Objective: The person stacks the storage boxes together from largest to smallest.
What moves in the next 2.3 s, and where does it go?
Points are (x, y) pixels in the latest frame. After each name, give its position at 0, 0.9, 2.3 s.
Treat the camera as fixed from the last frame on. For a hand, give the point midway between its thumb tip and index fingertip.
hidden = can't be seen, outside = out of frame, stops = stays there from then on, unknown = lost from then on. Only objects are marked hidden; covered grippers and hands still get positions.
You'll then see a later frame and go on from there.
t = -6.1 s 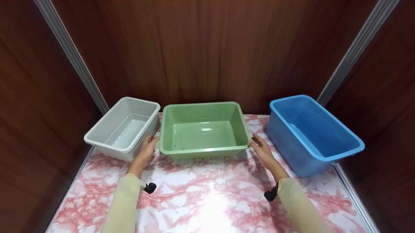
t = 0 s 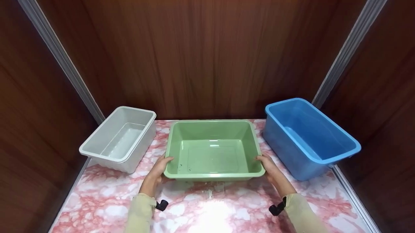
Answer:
right hand: (257, 154) (259, 151) (295, 143)

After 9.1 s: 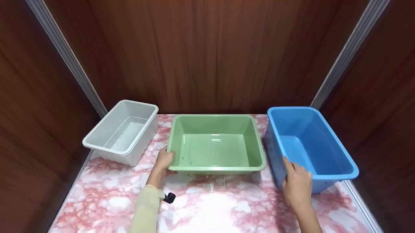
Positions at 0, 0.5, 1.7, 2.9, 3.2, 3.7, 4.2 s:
right hand: (289, 163) (286, 165) (283, 166) (325, 177) stops

